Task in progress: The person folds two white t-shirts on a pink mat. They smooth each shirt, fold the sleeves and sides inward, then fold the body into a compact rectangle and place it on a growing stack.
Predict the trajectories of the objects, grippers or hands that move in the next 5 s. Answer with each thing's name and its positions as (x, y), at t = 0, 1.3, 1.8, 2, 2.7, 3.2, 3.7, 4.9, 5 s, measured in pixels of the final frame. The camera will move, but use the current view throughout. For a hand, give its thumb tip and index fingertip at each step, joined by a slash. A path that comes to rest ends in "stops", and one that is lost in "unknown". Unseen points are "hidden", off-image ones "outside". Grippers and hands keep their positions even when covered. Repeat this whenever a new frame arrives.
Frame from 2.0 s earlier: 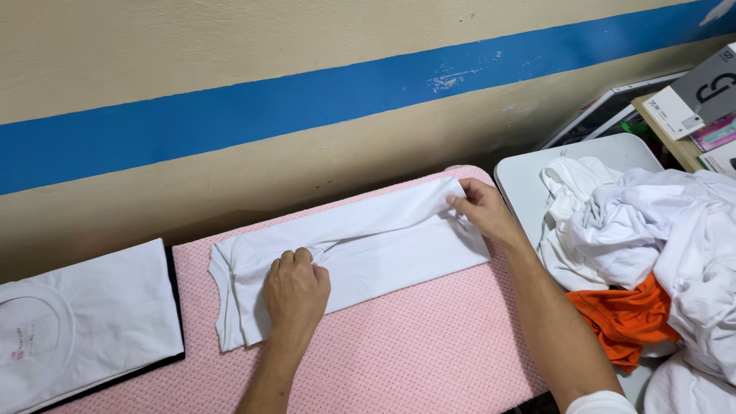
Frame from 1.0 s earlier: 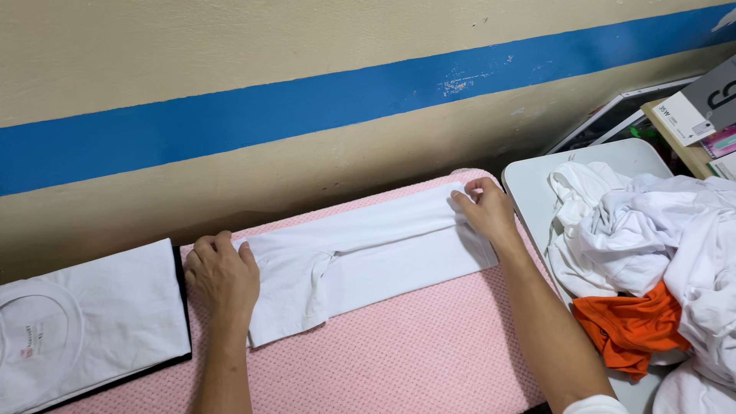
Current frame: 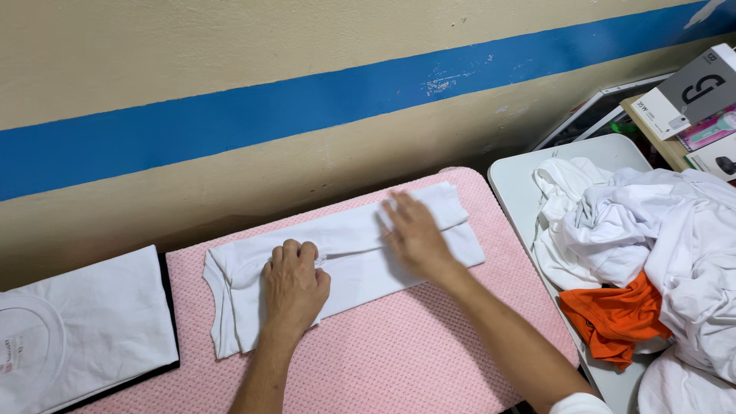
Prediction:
left hand: (319, 271)/(311, 258) (206, 262)/(210, 249) (265, 343)/(263, 306) (256, 337)/(257, 320) (251, 312)/(254, 309) (236, 255)/(237, 263) (231, 257)/(240, 255) (240, 260)/(236, 270) (239, 260)/(236, 268)
right hand: (381, 229)/(385, 202) (311, 327)/(296, 323) (305, 307)/(291, 306) (308, 332)/(297, 313) (317, 284)/(310, 286) (308, 251)/(309, 236) (307, 250)/(304, 233) (300, 248)/(311, 227) (302, 245)/(310, 225)

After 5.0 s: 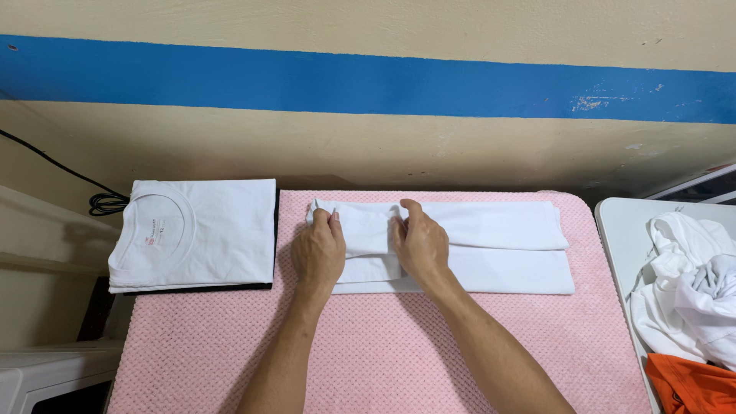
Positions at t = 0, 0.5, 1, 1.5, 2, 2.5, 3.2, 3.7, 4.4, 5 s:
white t-shirt: (444, 246) (441, 250) (436, 248) (426, 245) (419, 240) (400, 247) (371, 243) (370, 244) (368, 245) (387, 214)
left hand: (335, 217)/(328, 224) (365, 233)/(355, 205) (354, 228)/(339, 196) (456, 265)/(443, 224) (463, 238)/(465, 236) (438, 232)/(428, 212) (322, 225)/(308, 202) (405, 238)/(412, 220) (345, 224)/(332, 193) (323, 200)/(318, 191)
right hand: (396, 220)/(407, 205) (375, 239)/(374, 215) (472, 230)/(487, 205) (540, 230)/(561, 229) (516, 225)/(523, 220) (496, 244)/(491, 239) (477, 250)/(475, 246) (428, 264)/(435, 239) (425, 302)/(438, 281) (444, 208)/(443, 196)

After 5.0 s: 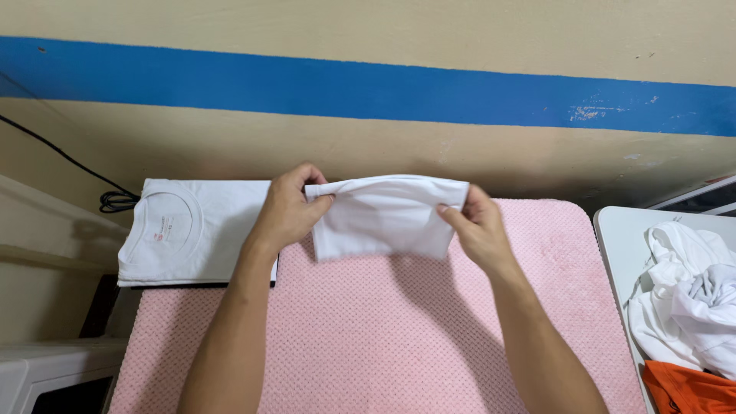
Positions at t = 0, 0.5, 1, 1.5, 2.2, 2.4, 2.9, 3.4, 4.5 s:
white t-shirt: (385, 216) (385, 268) (382, 273) (381, 275) (384, 276) (381, 276) (384, 276) (315, 244) (202, 233)
left hand: (323, 201)/(319, 193) (342, 309)/(349, 291) (329, 294)/(314, 278) (321, 292)/(314, 276) (389, 280)/(365, 243) (362, 273)/(333, 240) (342, 271)/(320, 263) (254, 242)/(235, 225) (199, 222)/(170, 201)
right hand: (440, 210)/(440, 199) (451, 312)/(442, 292) (414, 328)/(412, 305) (419, 325)/(416, 316) (424, 258)/(440, 227) (442, 258)/(455, 237) (427, 273)/(435, 271) (369, 236)/(374, 228) (209, 251)/(213, 213)

